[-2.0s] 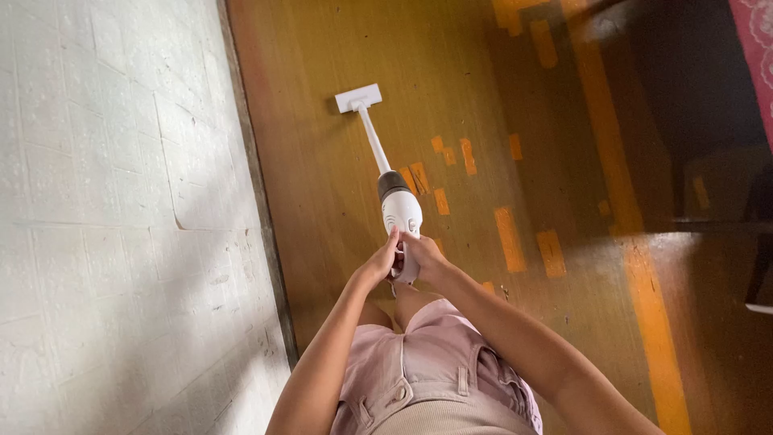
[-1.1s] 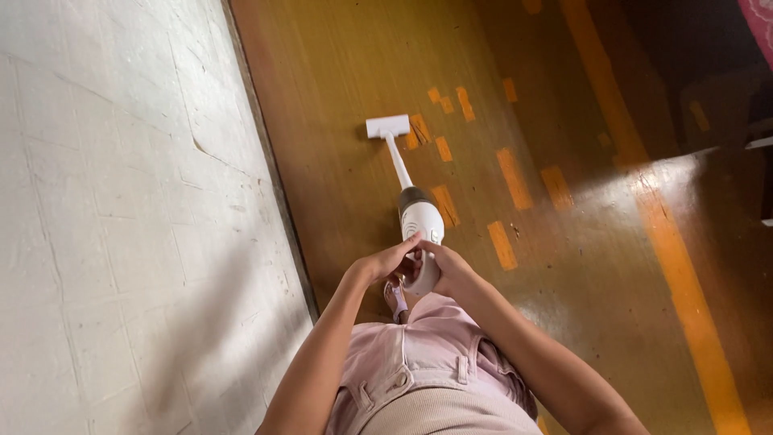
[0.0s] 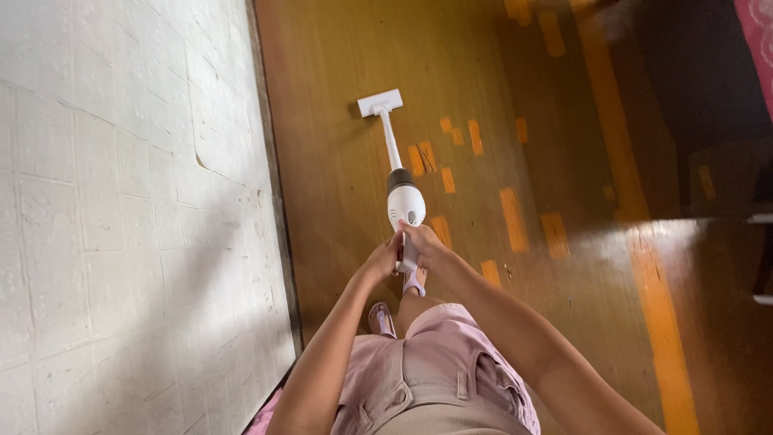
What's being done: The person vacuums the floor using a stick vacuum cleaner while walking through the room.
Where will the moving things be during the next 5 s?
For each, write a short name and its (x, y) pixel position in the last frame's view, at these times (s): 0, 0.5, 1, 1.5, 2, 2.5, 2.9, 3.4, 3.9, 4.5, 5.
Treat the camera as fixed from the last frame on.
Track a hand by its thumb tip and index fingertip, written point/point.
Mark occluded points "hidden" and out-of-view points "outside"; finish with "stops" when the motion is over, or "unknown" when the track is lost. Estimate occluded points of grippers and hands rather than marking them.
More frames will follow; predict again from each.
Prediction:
white stick vacuum cleaner: (400, 182) (407, 169) (403, 226) (443, 293) (489, 251) (495, 216) (524, 275) (532, 314) (548, 251) (551, 217) (569, 291)
left hand: (398, 230)/(409, 243) (403, 219)/(413, 232) (400, 262)/(404, 279) (453, 318)/(447, 359) (487, 280)/(478, 316) (490, 252)/(484, 283) (518, 308)/(501, 338) (526, 351)/(496, 376) (530, 292)/(521, 312) (531, 257)/(523, 277) (554, 326)/(529, 345)
right hand: (399, 220)/(400, 231) (405, 207)/(406, 218) (407, 264)/(403, 277) (454, 334)/(446, 347) (488, 296)/(479, 305) (501, 256)/(489, 265) (525, 317)/(503, 321) (520, 353)/(504, 363) (533, 290)/(519, 296) (543, 255)/(532, 262) (555, 327)/(539, 334)

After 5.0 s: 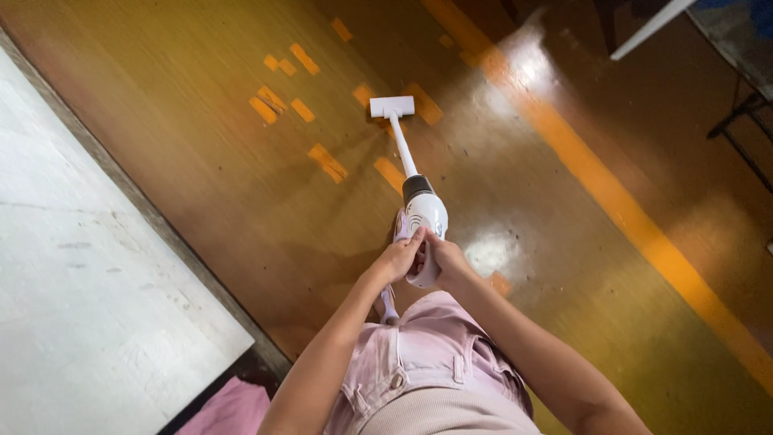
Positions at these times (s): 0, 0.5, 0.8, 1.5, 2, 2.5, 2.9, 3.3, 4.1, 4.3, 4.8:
white stick vacuum cleaner: (418, 190) (429, 239) (424, 204) (420, 133) (428, 183) (451, 244) (478, 243) (493, 177) (494, 177) (496, 198) (499, 250)
left hand: (420, 228)/(424, 258) (428, 267)/(434, 308) (426, 252)/(432, 282) (416, 175)/(425, 192) (440, 221)/(432, 232) (462, 290)/(452, 312) (484, 284)/(470, 309) (486, 213)/(480, 240) (478, 208)/(478, 228) (480, 226)/(474, 250) (493, 280)/(473, 303)
right hand: (427, 228)/(418, 244) (436, 283)/(431, 297) (430, 248)/(423, 262) (423, 169)/(417, 184) (435, 219)/(423, 229) (459, 290)/(445, 302) (480, 286)/(466, 297) (490, 216)/(477, 225) (489, 214)/(480, 223) (488, 231)/(480, 242) (491, 283)/(481, 295)

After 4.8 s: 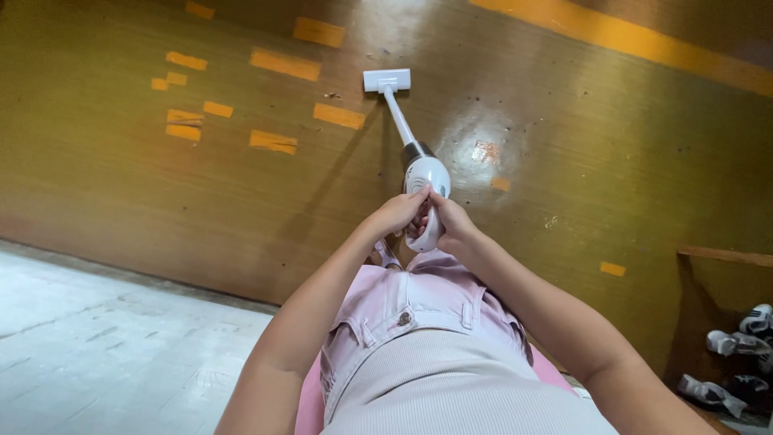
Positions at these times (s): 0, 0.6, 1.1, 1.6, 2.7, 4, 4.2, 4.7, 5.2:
white stick vacuum cleaner: (417, 155) (432, 99) (432, 60) (427, 89) (430, 73) (448, 85) (451, 109) (446, 85) (443, 36)
left hand: (426, 185)/(424, 216) (432, 138)/(434, 168) (437, 104)/(443, 124) (435, 122)/(426, 159) (434, 112)/(430, 142) (453, 121)/(436, 156) (455, 143)/(437, 173) (453, 130)/(444, 143) (446, 78)/(444, 93)
right hand: (428, 189)/(424, 205) (435, 140)/(426, 152) (438, 99)/(430, 115) (434, 132)/(423, 145) (438, 117)/(436, 132) (449, 131)/(439, 144) (451, 153)/(445, 166) (447, 121)/(430, 136) (445, 75)/(429, 92)

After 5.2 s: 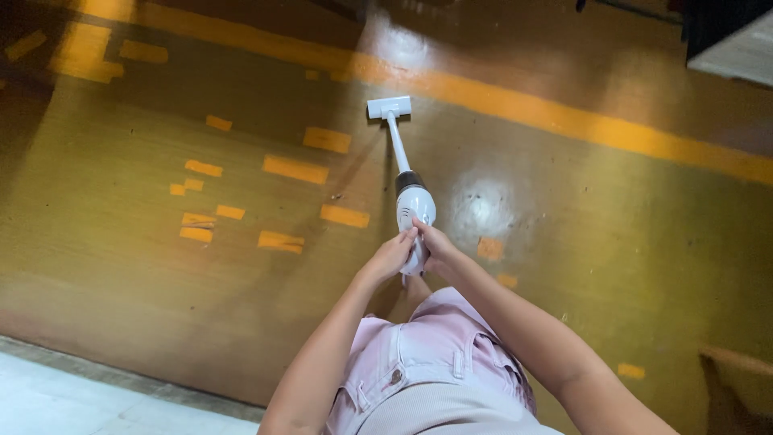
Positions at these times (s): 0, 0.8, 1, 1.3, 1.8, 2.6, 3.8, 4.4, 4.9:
white stick vacuum cleaner: (409, 182) (412, 177) (408, 203) (409, 213) (420, 173) (405, 137) (363, 131) (346, 97) (391, 151)
left hand: (413, 229)/(417, 234) (415, 211)/(415, 243) (407, 238)/(402, 274) (409, 244)/(403, 278) (422, 219)/(427, 238) (402, 178)/(412, 203) (375, 176)/(387, 197) (361, 139)/(365, 148) (398, 181)/(401, 215)
right hand: (415, 217)/(403, 230) (422, 215)/(413, 228) (413, 240)/(408, 257) (417, 247)/(410, 265) (428, 211)/(416, 223) (412, 177)/(410, 193) (383, 164)/(379, 183) (364, 130)/(361, 144) (407, 186)/(403, 204)

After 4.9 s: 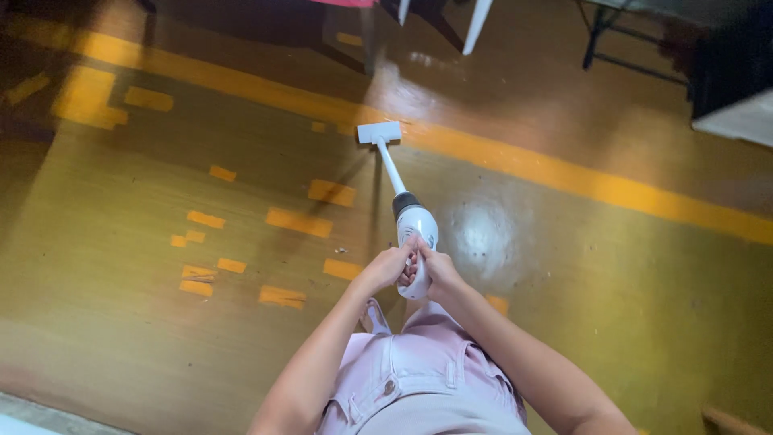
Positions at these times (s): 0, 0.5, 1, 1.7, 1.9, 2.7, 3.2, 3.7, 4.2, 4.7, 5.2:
white stick vacuum cleaner: (406, 204) (447, 231) (439, 171) (434, 158) (437, 190) (466, 248) (458, 192) (454, 164) (461, 217) (448, 235) (444, 179)
left hand: (413, 234)/(414, 267) (448, 266)/(438, 298) (428, 214)/(438, 229) (425, 198)/(425, 225) (434, 225)/(424, 260) (476, 296)/(453, 323) (451, 240)/(451, 259) (449, 212)/(444, 236) (457, 256)/(444, 285) (451, 270)/(445, 298) (444, 226)/(444, 253)
right hand: (421, 238)/(417, 257) (452, 268)/(448, 290) (438, 205)/(433, 222) (433, 193)/(427, 210) (437, 227)/(429, 242) (470, 288)/(458, 298) (457, 230)/(444, 236) (453, 202)/(446, 213) (460, 256)/(454, 270) (456, 270)/(448, 288) (448, 218)/(441, 232)

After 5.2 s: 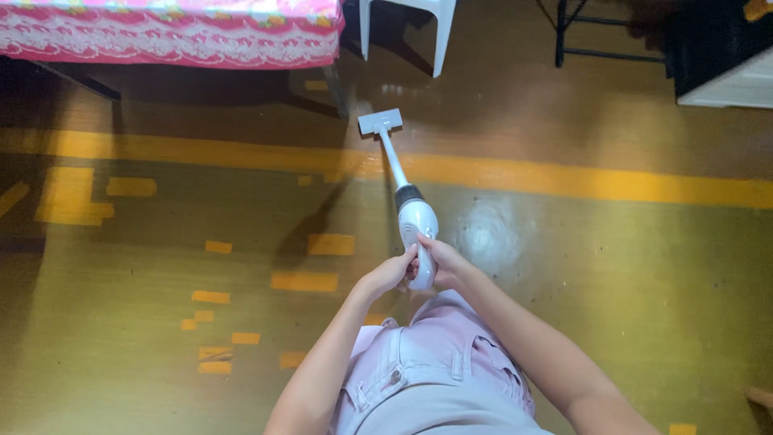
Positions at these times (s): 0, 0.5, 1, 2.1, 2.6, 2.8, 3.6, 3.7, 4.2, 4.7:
white stick vacuum cleaner: (408, 197) (397, 138) (416, 193) (428, 199) (419, 134) (418, 142) (458, 247) (466, 256) (473, 224) (481, 152)
left hand: (414, 245)/(419, 272) (402, 182)/(412, 206) (406, 230)/(417, 258) (420, 245)/(432, 262) (413, 179)/(424, 200) (415, 186)/(418, 208) (457, 279)/(448, 318) (463, 286)/(454, 324) (466, 264)/(453, 297) (466, 204)/(466, 211)
right hand: (420, 235)/(415, 250) (406, 172)/(403, 187) (427, 230)/(421, 243) (434, 236)/(429, 247) (426, 170)/(421, 179) (426, 179)/(422, 191) (468, 291)/(459, 309) (476, 299)/(468, 316) (477, 264)/(469, 276) (476, 187)/(469, 195)

